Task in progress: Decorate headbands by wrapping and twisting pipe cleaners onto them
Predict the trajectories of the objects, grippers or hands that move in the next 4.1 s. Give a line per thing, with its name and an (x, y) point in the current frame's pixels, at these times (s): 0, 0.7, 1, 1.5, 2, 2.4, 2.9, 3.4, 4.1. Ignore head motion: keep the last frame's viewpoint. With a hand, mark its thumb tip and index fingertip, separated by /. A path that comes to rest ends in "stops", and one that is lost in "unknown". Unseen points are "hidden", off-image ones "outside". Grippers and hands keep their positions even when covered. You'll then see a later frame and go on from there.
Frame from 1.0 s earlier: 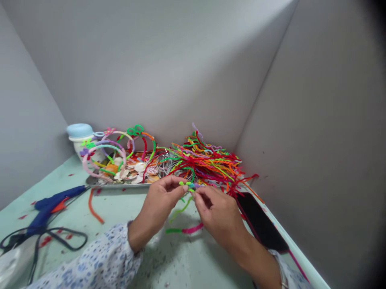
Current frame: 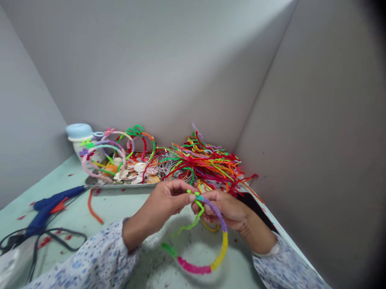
multicolored fuzzy headband: (206, 201) (207, 202) (206, 202) (207, 201) (208, 203) (208, 204) (206, 202) (200, 202) (200, 206)
lime green pipe cleaner: (199, 205) (202, 204) (201, 204) (197, 202) (198, 203) (197, 204) (195, 201) (193, 198) (192, 201)
left hand: (196, 196)/(196, 196) (196, 195)/(195, 195) (197, 194)/(195, 195) (197, 194)/(195, 197) (199, 196)/(197, 198) (200, 198)/(198, 200) (198, 196)/(196, 200) (200, 197)/(197, 201) (200, 204)/(197, 210)
right hand: (203, 208)/(196, 209) (202, 194)/(202, 199) (201, 192)/(202, 194) (203, 194)/(202, 193) (204, 197)/(201, 194) (204, 198)/(200, 195) (202, 195)/(198, 196) (200, 197)/(199, 197) (199, 200)/(197, 206)

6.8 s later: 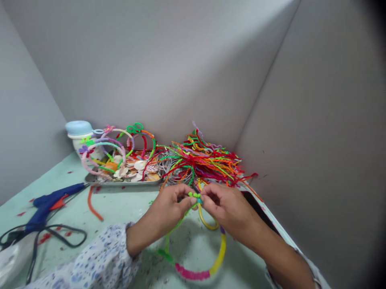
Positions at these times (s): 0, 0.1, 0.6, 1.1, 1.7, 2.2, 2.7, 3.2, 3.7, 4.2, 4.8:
multicolored fuzzy headband: (201, 201) (200, 200) (200, 198) (208, 207) (210, 209) (211, 213) (210, 213) (208, 207) (207, 207) (206, 201) (202, 190)
left hand: (199, 200)/(198, 203) (198, 198)/(197, 202) (198, 196)/(197, 199) (203, 203)/(202, 204) (204, 204)/(203, 206) (208, 207)/(204, 211) (206, 208)/(204, 213) (203, 203)/(204, 207) (200, 202)/(200, 213) (199, 196)/(198, 203) (193, 188)/(193, 194)
right hand: (204, 197)/(202, 203) (203, 196)/(201, 201) (201, 193)/(196, 195) (206, 200)/(201, 199) (204, 199)/(203, 202) (205, 201)/(203, 207) (205, 201)/(203, 208) (206, 199)/(202, 202) (203, 197)/(202, 202) (208, 183)/(206, 189) (195, 197)/(196, 202)

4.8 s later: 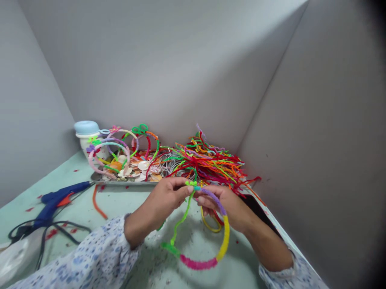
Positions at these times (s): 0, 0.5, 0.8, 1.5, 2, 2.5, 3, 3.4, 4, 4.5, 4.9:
multicolored fuzzy headband: (204, 191) (204, 192) (204, 191) (203, 191) (205, 200) (205, 205) (202, 202) (200, 199) (201, 200) (203, 199) (204, 198)
lime green pipe cleaner: (192, 194) (192, 198) (195, 198) (197, 201) (199, 203) (198, 198) (198, 196) (196, 194) stops
left hand: (195, 188)/(195, 195) (196, 190)/(198, 197) (194, 188)/(193, 196) (194, 187)/(192, 196) (195, 195)/(195, 201) (194, 199)/(193, 207) (195, 198)/(197, 204) (203, 196)/(202, 201) (204, 197)/(200, 200) (206, 197)/(201, 201) (203, 196)/(201, 201)
right hand: (197, 198)/(198, 203) (193, 202)/(196, 209) (195, 201)/(198, 207) (195, 195)/(196, 196) (199, 193)/(199, 195) (200, 196)/(200, 201) (204, 195)/(198, 197) (207, 196)/(199, 196) (208, 195)/(202, 194) (209, 194)/(205, 196) (212, 195)/(208, 202)

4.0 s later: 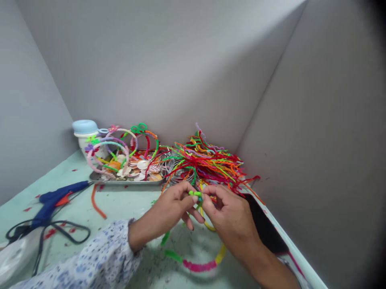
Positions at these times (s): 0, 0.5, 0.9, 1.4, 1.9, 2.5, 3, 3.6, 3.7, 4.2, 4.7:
multicolored fuzzy headband: (200, 200) (202, 200) (203, 199) (202, 199) (205, 200) (209, 203) (205, 209) (205, 215) (205, 215) (211, 204) (208, 203)
lime green pipe cleaner: (195, 194) (196, 195) (196, 193) (196, 194) (198, 193) (202, 195) (198, 203) (200, 200) stops
left hand: (203, 198)/(199, 200) (205, 198)/(200, 201) (202, 196)/(200, 201) (203, 197)/(200, 203) (206, 195)/(202, 201) (205, 199)/(201, 203) (200, 212)/(203, 215) (198, 219)/(203, 223) (198, 219)/(201, 223) (204, 202)/(202, 205) (207, 209)/(207, 204)
right hand: (207, 196)/(201, 195) (208, 194)/(204, 197) (211, 195)/(207, 202) (206, 197)/(202, 196) (207, 192)/(203, 196) (209, 190)/(205, 194) (206, 202)/(202, 206) (202, 208)/(197, 216) (201, 207)/(197, 216) (211, 194)/(203, 189) (213, 199)/(205, 199)

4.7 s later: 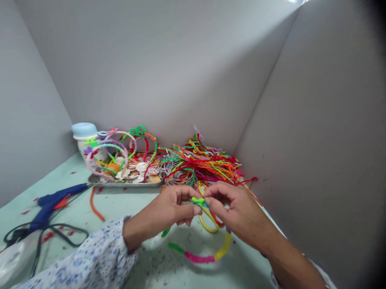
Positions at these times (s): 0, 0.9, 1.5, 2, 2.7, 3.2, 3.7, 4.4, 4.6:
multicolored fuzzy headband: (206, 205) (201, 211) (209, 208) (205, 211) (210, 209) (211, 209) (211, 208) (207, 209) (207, 209)
left hand: (204, 210)/(205, 205) (198, 215)/(203, 220) (203, 207)/(205, 208) (202, 214)/(203, 218) (203, 207)/(204, 208) (204, 207)/(204, 209) (203, 205)/(203, 205) (207, 207)/(204, 207) (209, 208)/(204, 208)
right hand: (210, 200)/(203, 200) (202, 206)/(196, 209) (212, 199)/(205, 197) (206, 204)/(206, 211) (212, 201)/(208, 206) (214, 201)/(209, 208) (213, 201)/(210, 212) (215, 207)/(211, 211) (212, 204)/(206, 206)

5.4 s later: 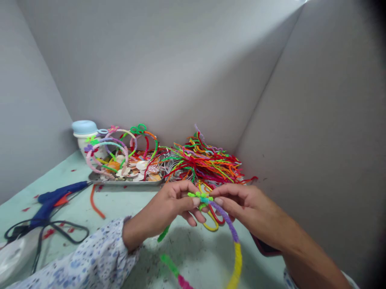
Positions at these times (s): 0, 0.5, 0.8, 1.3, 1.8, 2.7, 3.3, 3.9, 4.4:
multicolored fuzzy headband: (212, 203) (210, 206) (208, 202) (210, 201) (210, 204) (210, 207) (207, 208) (207, 207) (205, 195)
left hand: (205, 201)/(203, 200) (204, 202)/(201, 201) (206, 201)/(205, 195) (206, 197)/(206, 199) (204, 200)/(203, 198) (204, 202)/(204, 200) (204, 205)/(205, 203) (206, 204)/(205, 208) (205, 204)/(207, 200)
right hand: (216, 200)/(207, 203) (213, 200)/(211, 208) (211, 201)/(210, 205) (211, 199)/(205, 204) (208, 202)/(204, 207) (215, 205)/(212, 223) (211, 204)/(215, 221) (212, 204)/(208, 211) (212, 197)/(208, 202)

